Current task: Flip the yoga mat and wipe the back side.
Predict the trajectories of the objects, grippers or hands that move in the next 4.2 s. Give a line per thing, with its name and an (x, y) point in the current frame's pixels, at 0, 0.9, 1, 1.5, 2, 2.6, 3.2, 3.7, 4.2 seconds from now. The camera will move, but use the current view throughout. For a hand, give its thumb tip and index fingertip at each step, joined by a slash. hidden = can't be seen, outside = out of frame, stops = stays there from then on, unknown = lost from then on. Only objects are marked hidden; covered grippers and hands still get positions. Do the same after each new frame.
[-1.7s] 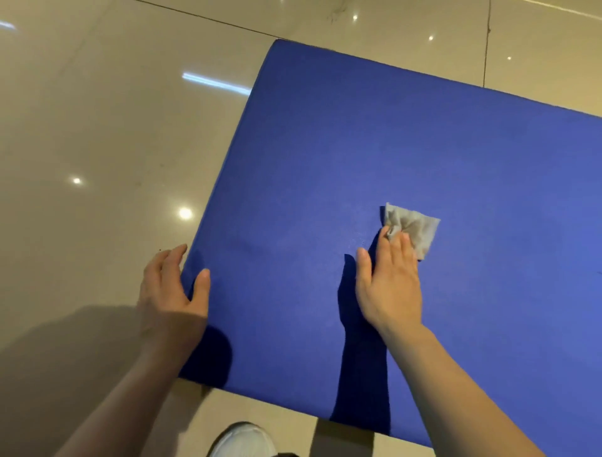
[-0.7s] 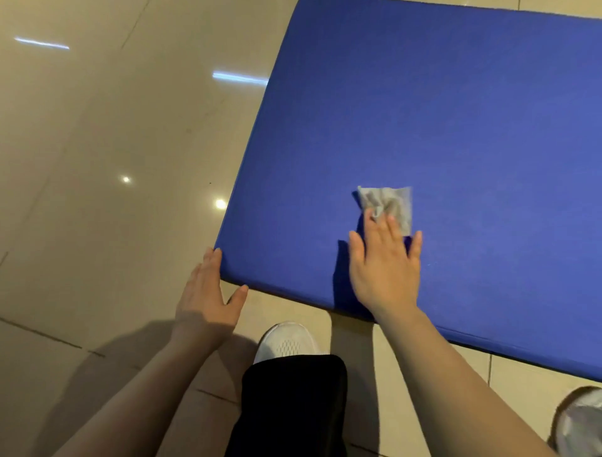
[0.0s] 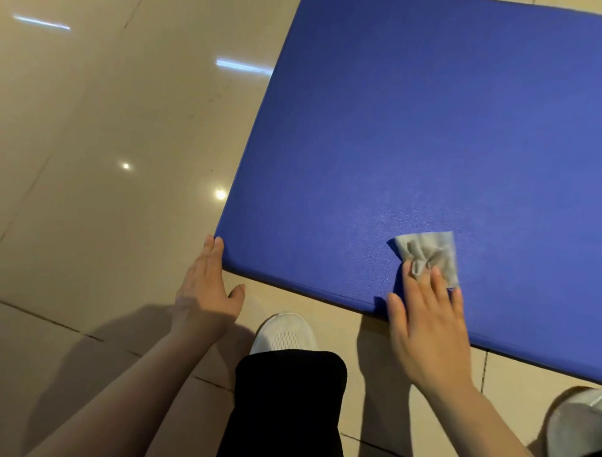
crumpled grey-white wet wipe: (428, 256) (223, 238) (249, 215) (220, 233) (284, 173) (268, 147) (257, 202) (254, 204) (294, 166)
left hand: (241, 283)/(215, 236) (230, 296)/(193, 252) (233, 281)/(193, 246) (231, 282)/(187, 245) (233, 278)/(189, 245) (234, 281)/(192, 247) (237, 279)/(194, 243) (234, 281)/(187, 243) (231, 280)/(189, 245)
right hand: (393, 293)/(406, 263) (217, 290)/(222, 272) (242, 262)/(250, 238) (201, 298)/(208, 254) (251, 233)/(272, 186) (258, 174)/(268, 143) (237, 253)/(243, 218) (221, 240)/(233, 203) (271, 206)/(286, 167)

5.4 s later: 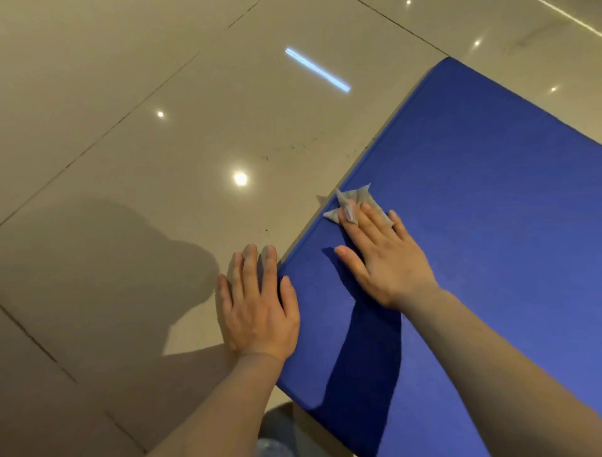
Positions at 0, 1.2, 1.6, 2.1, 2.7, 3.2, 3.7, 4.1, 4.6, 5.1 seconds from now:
crumpled grey-white wet wipe: (357, 207) (494, 236) (363, 193) (404, 184) (405, 151) (382, 160) (392, 175) (434, 114) (444, 78) (446, 64)
left hand: (282, 279)/(266, 254) (288, 279)/(270, 257) (327, 213)/(302, 202) (332, 213)/(307, 204) (332, 212)/(307, 203) (330, 216)/(306, 208) (329, 215)/(305, 206) (330, 214)/(305, 205) stops
right hand: (340, 245)/(342, 209) (451, 247)/(470, 225) (358, 230)/(348, 204) (382, 208)/(388, 186) (388, 177)/(391, 147) (370, 188)/(367, 155) (376, 211)/(377, 182) (394, 142)/(414, 113) (418, 99)/(440, 74) (424, 78)/(445, 61)

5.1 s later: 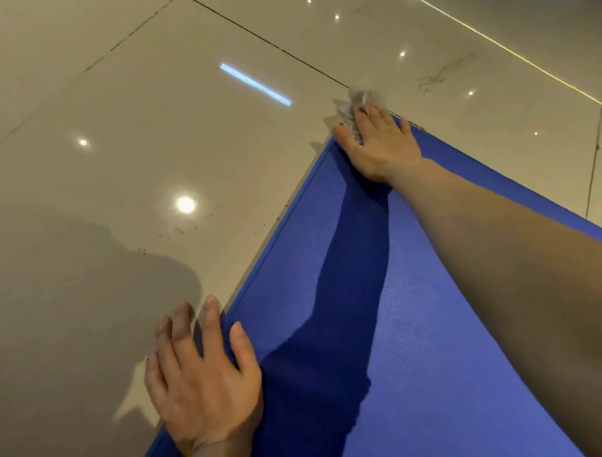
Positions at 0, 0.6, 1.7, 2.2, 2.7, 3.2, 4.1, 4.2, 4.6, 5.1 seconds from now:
crumpled grey-white wet wipe: (360, 111) (379, 135) (363, 156) (448, 172) (362, 114) (360, 156) (434, 148) (445, 147) (308, 230) (324, 164)
right hand: (337, 129)/(360, 105) (349, 157)/(372, 128) (315, 168)/(352, 147) (385, 179)/(424, 161) (334, 136)/(352, 109) (333, 192)/(349, 149) (392, 174)/(410, 144) (402, 159)/(423, 139) (269, 290)/(283, 224) (286, 203)/(308, 157)

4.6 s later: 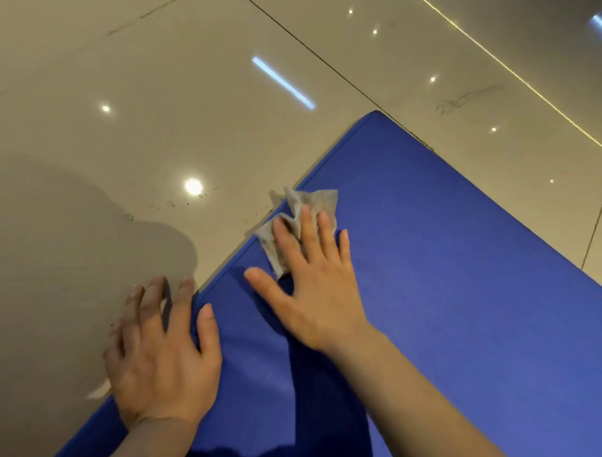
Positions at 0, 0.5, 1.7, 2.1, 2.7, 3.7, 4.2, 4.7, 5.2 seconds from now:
crumpled grey-white wet wipe: (296, 223) (326, 163) (365, 186) (270, 258) (309, 241) (397, 271) (182, 331) outside (279, 346)
left hand: (200, 308)/(178, 284) (201, 307)/(180, 282) (199, 307)/(181, 282) (201, 309)/(180, 282) (201, 307)/(180, 282) (158, 404)/(144, 344) outside/(61, 425) outside/(50, 435) outside/(49, 438)
right hand: (245, 275)/(274, 214) (280, 194)/(312, 154) (329, 220)/(356, 177) (230, 317)/(255, 251) (262, 287)/(295, 234) (339, 290)/(381, 258) (147, 408)/(181, 306) outside/(101, 437) (199, 412)/(275, 312)

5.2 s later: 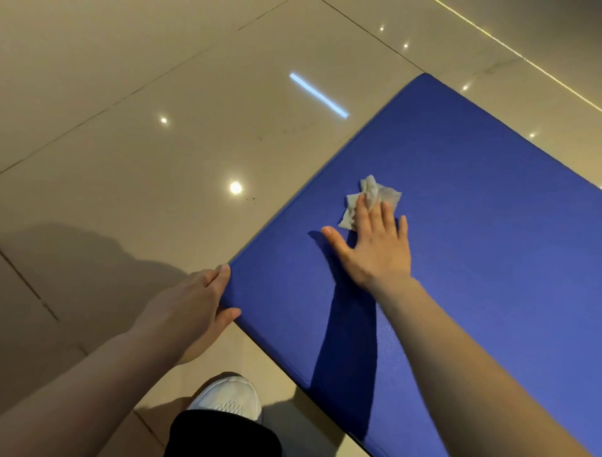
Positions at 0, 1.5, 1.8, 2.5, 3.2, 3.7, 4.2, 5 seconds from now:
crumpled grey-white wet wipe: (371, 201) (295, 272) (378, 183) (352, 175) (384, 177) (285, 265) (257, 253) (239, 267)
left hand: (243, 297)/(231, 248) (212, 283)/(224, 254) (201, 282)/(220, 260) (209, 284)/(221, 264) (257, 305)/(226, 266) (254, 309)/(222, 265) (255, 310)/(225, 268) (179, 300)/(196, 285)
right hand: (325, 228)/(362, 193) (255, 325)/(288, 279) (333, 211)/(368, 179) (314, 205)/(346, 166) (365, 195)/(380, 171) (282, 319)/(285, 265) (236, 337)/(244, 252) (208, 353)/(218, 267)

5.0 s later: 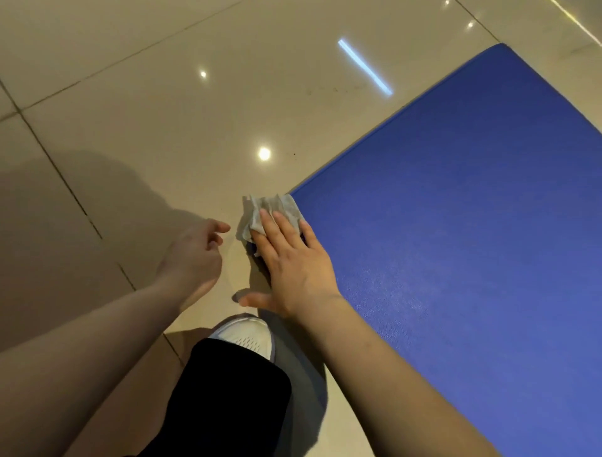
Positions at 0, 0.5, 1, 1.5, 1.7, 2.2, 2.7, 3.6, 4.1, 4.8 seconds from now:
crumpled grey-white wet wipe: (273, 217) (273, 242) (447, 242) (407, 221) (425, 216) (499, 190) (576, 167) (540, 91) outside (596, 178)
left hand: (210, 240)/(228, 229) (226, 245)/(246, 231) (232, 253)/(245, 224) (272, 236)/(258, 215) (313, 241)/(292, 213) (380, 207)/(368, 143) (392, 221)/(436, 137) (424, 198)/(383, 159) (400, 221)/(438, 134) (401, 221)/(435, 133)
right hand: (233, 291)/(253, 213) (245, 282)/(253, 243) (407, 256)/(437, 244) (378, 245)/(393, 225) (375, 238)/(408, 211) (450, 182)/(481, 183) (534, 166)/(560, 166) (483, 85)/(522, 80) (558, 123)/(589, 128) (544, 164)/(579, 171)

